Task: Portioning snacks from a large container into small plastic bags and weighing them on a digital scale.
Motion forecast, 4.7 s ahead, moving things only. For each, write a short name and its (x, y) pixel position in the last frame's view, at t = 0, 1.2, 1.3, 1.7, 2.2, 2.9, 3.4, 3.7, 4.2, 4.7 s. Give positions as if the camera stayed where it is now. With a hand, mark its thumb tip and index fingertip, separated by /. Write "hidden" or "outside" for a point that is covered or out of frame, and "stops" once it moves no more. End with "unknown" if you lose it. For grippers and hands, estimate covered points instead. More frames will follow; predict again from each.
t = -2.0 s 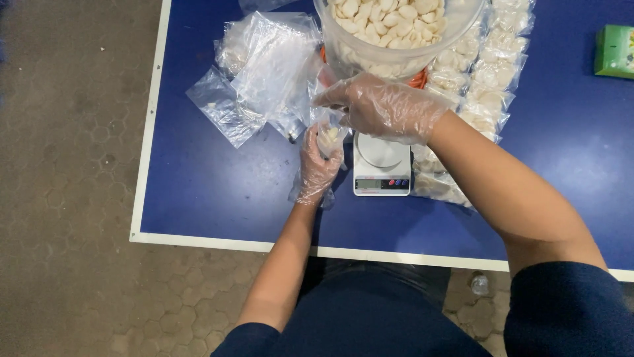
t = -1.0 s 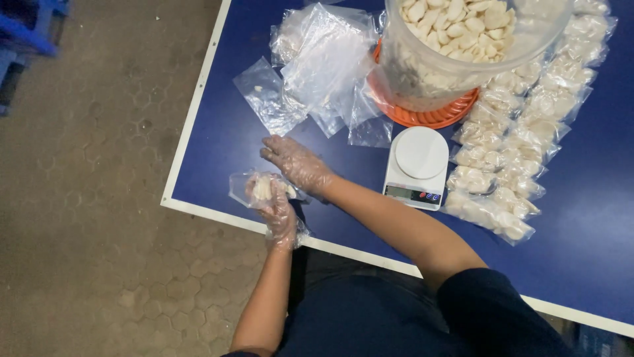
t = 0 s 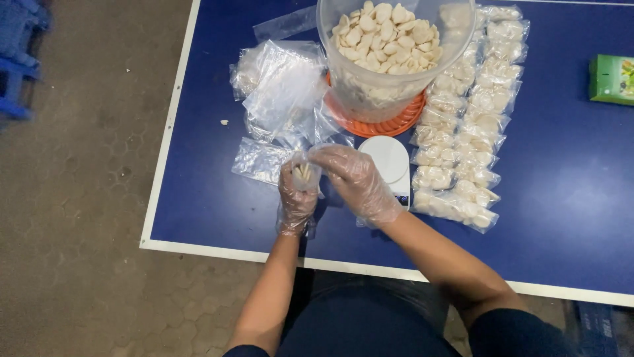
small clear plastic bag of snacks: (304, 174) (330, 151) stops
handful of pale snack chips: hidden hidden hidden (385, 64) (389, 27) (319, 117) hidden hidden hidden hidden
left hand: (313, 170)/(299, 159) (337, 156)/(329, 142) (336, 156)/(329, 143) (337, 156)/(329, 143) (336, 157)/(326, 142) (336, 164)/(322, 141) (335, 164)/(317, 142) (335, 165)/(317, 143) (335, 164)/(317, 142) (335, 158)/(326, 141)
right hand: (321, 160)/(307, 159) (384, 76)/(388, 72) (383, 77)/(395, 74) (384, 60)/(395, 68) (404, 36)/(371, 6) (314, 110)/(313, 114) (315, 123)/(306, 119) (313, 120)/(307, 109) (314, 101)/(305, 99) (354, 59)/(326, 27)

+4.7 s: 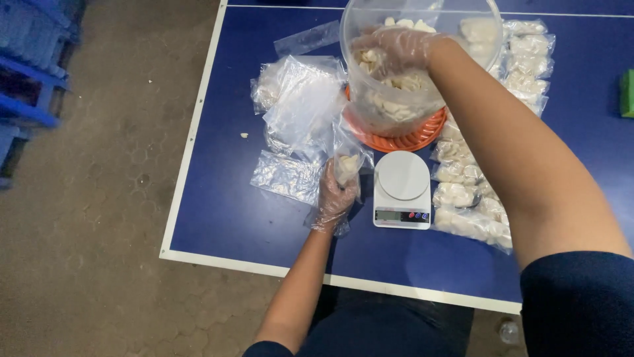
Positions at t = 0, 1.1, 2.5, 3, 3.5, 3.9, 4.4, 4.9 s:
small clear plastic bag of snacks: (347, 168) (348, 165) (348, 162) (348, 161) (348, 161) (348, 169) (384, 157) (404, 207)
handful of pale snack chips: hidden hidden hidden (411, 78) (415, 61) (350, 164) hidden hidden
left hand: (354, 174)/(345, 157) (355, 172)/(346, 159) (353, 175)/(336, 155) (351, 173)/(339, 154) (354, 176)/(338, 154) (358, 180)/(339, 160) (355, 183)/(354, 158) (412, 229)/(400, 172)
right hand: (376, 78)/(347, 46) (387, 45)/(390, 43) (410, 90)/(408, 67) (409, 90)/(410, 89) (393, 54)/(400, 52) (358, 194)/(347, 153) (384, 165)/(393, 159) (398, 199)/(411, 192)

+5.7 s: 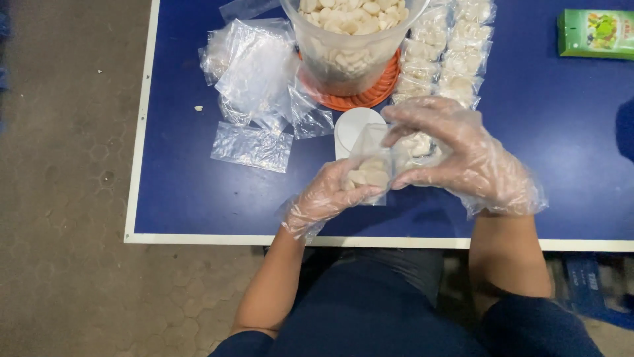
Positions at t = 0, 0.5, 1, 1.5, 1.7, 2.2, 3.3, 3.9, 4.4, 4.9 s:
small clear plastic bag of snacks: (369, 169) (361, 176) (366, 207) (361, 206) (363, 195) (367, 163) (365, 177) (361, 176) (365, 142) (363, 135)
left hand: (377, 193)/(384, 158) (377, 193)/(383, 173) (378, 199)/(381, 198) (366, 206)/(371, 210) (372, 195)/(373, 198) (373, 154)/(374, 145) (363, 169)/(365, 162) (371, 198)/(369, 159) (368, 143)/(356, 123) (362, 133)/(350, 121)
right hand: (395, 193)/(383, 112) (417, 154)/(417, 101) (391, 219)/(382, 187) (414, 201)/(426, 190) (429, 174)/(424, 139) (370, 161)/(379, 157) (357, 177)/(363, 153) (369, 160)/(361, 151) (373, 145)/(380, 144) (328, 211)/(332, 216)

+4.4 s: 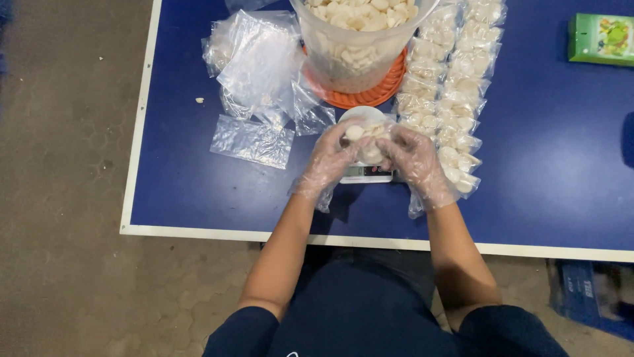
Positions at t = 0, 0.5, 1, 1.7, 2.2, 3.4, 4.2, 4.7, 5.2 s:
small clear plastic bag of snacks: (368, 139) (366, 132) (369, 131) (369, 131) (371, 134) (350, 149) (346, 163) (332, 161) (308, 173)
few pale snack chips: hidden hidden hidden hidden hidden hidden (378, 162) (398, 137) hidden
left hand: (370, 140)/(359, 119) (365, 129)/(353, 117) (310, 134)/(305, 136) (353, 120)/(348, 116) (370, 152)/(379, 121) (347, 154)/(335, 132) (355, 166)/(348, 149) (331, 164)/(322, 147) (306, 176)/(292, 147)
right hand: (375, 142)/(383, 141) (327, 208)/(331, 213) (315, 222)/(330, 226) (308, 217)/(324, 220) (309, 217)/(321, 219) (360, 176)/(368, 122) (357, 183)/(361, 163) (374, 150)/(380, 141) unknown

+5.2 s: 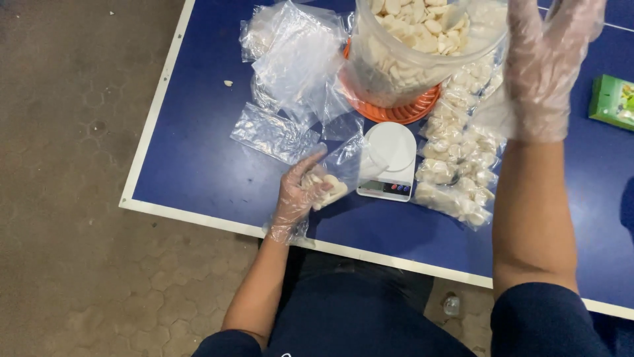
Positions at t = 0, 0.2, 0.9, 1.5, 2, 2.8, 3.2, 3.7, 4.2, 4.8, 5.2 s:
small clear plastic bag of snacks: (334, 181) (345, 176) (389, 192) (426, 192) (415, 202) (393, 173) (393, 172) (396, 184) (397, 182) (390, 179) (397, 167)
left hand: (333, 184)/(323, 152) (350, 184)/(323, 138) (394, 209)/(389, 176) (397, 213)/(404, 163) (415, 211)/(420, 190) (402, 167)/(404, 163) (400, 158)/(406, 154) (395, 173)/(401, 161) (390, 166)/(395, 156) (384, 159)/(385, 151) (407, 173)/(403, 148)

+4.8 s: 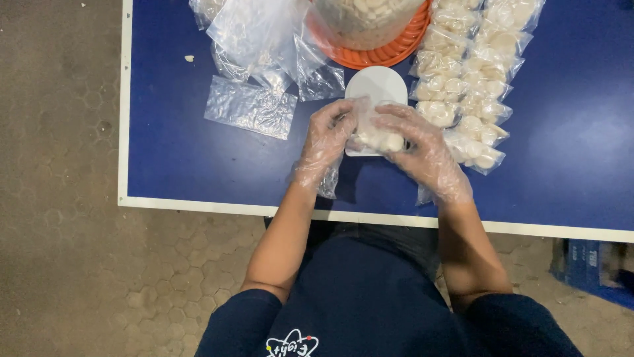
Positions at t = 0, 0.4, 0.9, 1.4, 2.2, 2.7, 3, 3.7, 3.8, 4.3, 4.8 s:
small clear plastic bag of snacks: (377, 133) (384, 118) (383, 99) (383, 98) (383, 98) (373, 91) (383, 84) (335, 16) (334, 27) (350, 65) (337, 39)
left hand: (362, 113)/(364, 102) (388, 124)/(382, 96) (370, 88)/(358, 80) (316, 96)/(317, 100) (379, 98)/(368, 63) (389, 109)/(380, 70) (416, 81)/(392, 59) outside (316, 4)/outside (335, 32)/(334, 10) (332, 23)/outside
right hand: (375, 152)/(375, 124) (389, 131)/(419, 93) (330, 194)/(326, 182) (314, 193)/(336, 199) (338, 190)/(360, 202) (358, 195)/(382, 207) (358, 195)/(378, 204) (347, 167)/(365, 179) (346, 165)/(364, 178) (338, 135)/(364, 95) (324, 58)/(343, 32)

